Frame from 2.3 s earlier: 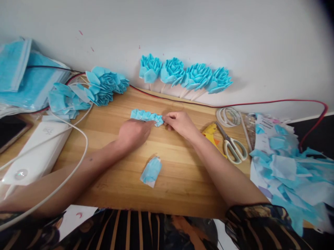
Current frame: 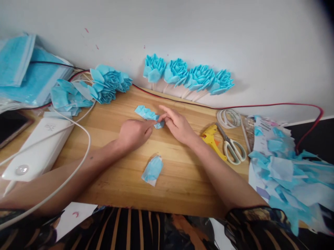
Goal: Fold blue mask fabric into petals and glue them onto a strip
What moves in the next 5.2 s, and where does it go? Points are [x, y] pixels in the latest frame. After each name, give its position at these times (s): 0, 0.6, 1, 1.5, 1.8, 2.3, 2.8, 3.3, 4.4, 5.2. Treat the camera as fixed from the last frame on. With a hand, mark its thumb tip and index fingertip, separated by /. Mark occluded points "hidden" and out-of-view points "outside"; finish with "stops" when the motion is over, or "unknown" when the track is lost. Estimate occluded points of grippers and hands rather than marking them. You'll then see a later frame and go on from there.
strip of folded blue petals: [149, 115] [149, 115] [149, 116] [149, 115] [150, 116] [149, 116] [150, 116] [151, 118] [149, 127] [141, 123]
left hand: [148, 126]/[153, 123] [148, 127]/[153, 124] [148, 126]/[154, 123] [146, 127]/[152, 124] [147, 128]/[152, 127] [147, 125]/[151, 125] [148, 125]/[149, 124] [145, 118]/[144, 122] [135, 115]/[133, 119] [126, 116]/[126, 102]
right hand: [166, 118]/[155, 107] [168, 119]/[157, 108] [169, 118]/[160, 105] [165, 120]/[154, 109] [173, 118]/[166, 102] [165, 129]/[153, 118] [175, 124]/[171, 113] [181, 125]/[172, 124] [165, 128]/[164, 126] [166, 126]/[161, 117]

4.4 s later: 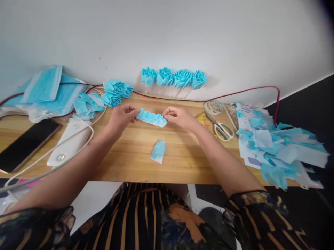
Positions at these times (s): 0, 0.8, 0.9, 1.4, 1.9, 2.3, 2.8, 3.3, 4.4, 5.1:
strip of folded blue petals: [151, 118] [145, 119] [146, 118] [155, 120] [157, 122] [155, 120] [152, 116] [148, 114] [149, 116] [149, 111]
left hand: [140, 110]/[138, 113] [132, 113]/[130, 105] [134, 112]/[132, 102] [147, 115]/[148, 102] [152, 118]/[150, 107] [150, 116]/[148, 107] [146, 111]/[145, 104] [146, 115]/[142, 101] [146, 115]/[142, 114] [147, 113]/[145, 116]
right hand: [164, 117]/[162, 117] [165, 118]/[160, 112] [164, 117]/[160, 112] [161, 112]/[157, 105] [157, 111]/[157, 103] [157, 112]/[155, 105] [156, 115]/[156, 106] [155, 115]/[154, 107] [164, 113]/[162, 114] [160, 116]/[158, 107]

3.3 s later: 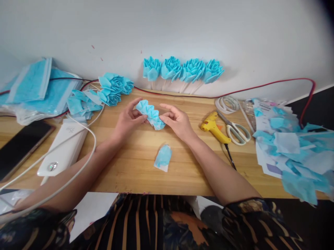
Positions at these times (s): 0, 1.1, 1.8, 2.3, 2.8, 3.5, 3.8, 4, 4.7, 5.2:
left hand: [148, 116]/[143, 98] [148, 117]/[144, 116] [150, 114]/[148, 116] [155, 122]/[154, 113] [153, 119]/[148, 108] [153, 121]/[151, 109] [156, 125]/[155, 111] [156, 123]/[154, 114] [128, 109]/[132, 107] [146, 117]/[146, 115]
right hand: [159, 116]/[158, 106] [170, 114]/[167, 115] [164, 117]/[163, 106] [159, 118]/[158, 101] [158, 118]/[154, 105] [155, 123]/[154, 104] [160, 117]/[158, 104] [161, 116]/[160, 104] [170, 114]/[163, 115] [161, 118]/[155, 112]

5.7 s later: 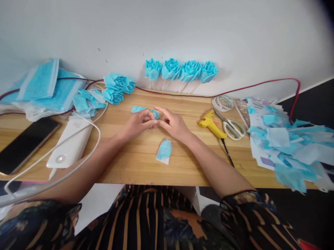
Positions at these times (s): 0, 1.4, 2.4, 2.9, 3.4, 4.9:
blue and white fabric square: [164, 151] [164, 151] [164, 151] [164, 152] [164, 121] [160, 114]
left hand: [161, 122]/[152, 122] [161, 131]/[154, 136] unknown
right hand: [156, 121]/[152, 109] [161, 114]/[152, 108] [164, 136]/[156, 129] [166, 149]/[161, 147] [167, 117]/[164, 114] [165, 113]/[158, 111]

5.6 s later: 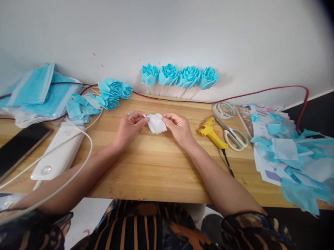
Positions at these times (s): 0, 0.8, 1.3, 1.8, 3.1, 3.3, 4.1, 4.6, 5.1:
blue and white fabric square: [156, 124] [155, 122] [156, 124] [157, 123] [156, 126] [154, 122] [157, 118] [156, 116] [152, 121]
left hand: [151, 119]/[148, 118] [154, 120]/[149, 118] [154, 121]/[148, 120] [155, 122]/[149, 121] [154, 122]/[149, 122] [151, 117]/[146, 118] [155, 126]/[153, 116] [152, 123]/[149, 110] [151, 117]/[149, 123]
right hand: [161, 118]/[158, 119] [160, 119]/[156, 120] [164, 115]/[161, 117] [165, 115]/[164, 118] [154, 126]/[155, 108] [158, 123]/[158, 108] [155, 126]/[154, 109] [159, 123]/[159, 106] [157, 126]/[154, 111]

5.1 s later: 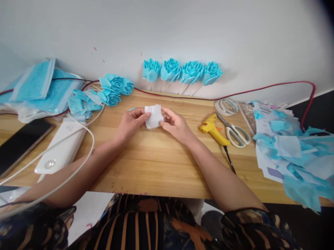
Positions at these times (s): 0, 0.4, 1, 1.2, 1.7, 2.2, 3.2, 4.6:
blue and white fabric square: [154, 117] [156, 121] [157, 122] [157, 120] [158, 123] [156, 117] [155, 114] [159, 123]
left hand: [152, 113]/[150, 119] [155, 117]/[153, 123] [153, 116]/[152, 124] [152, 115]/[149, 124] [155, 119]/[153, 126] [151, 108]/[155, 122] [158, 116]/[154, 124] [156, 115]/[152, 124]
right hand: [158, 122]/[155, 107] [167, 110]/[160, 101] [163, 116]/[163, 100] [166, 114]/[164, 99] [160, 120]/[159, 118] [164, 121]/[158, 123] [164, 116]/[164, 100] [163, 119]/[157, 107]

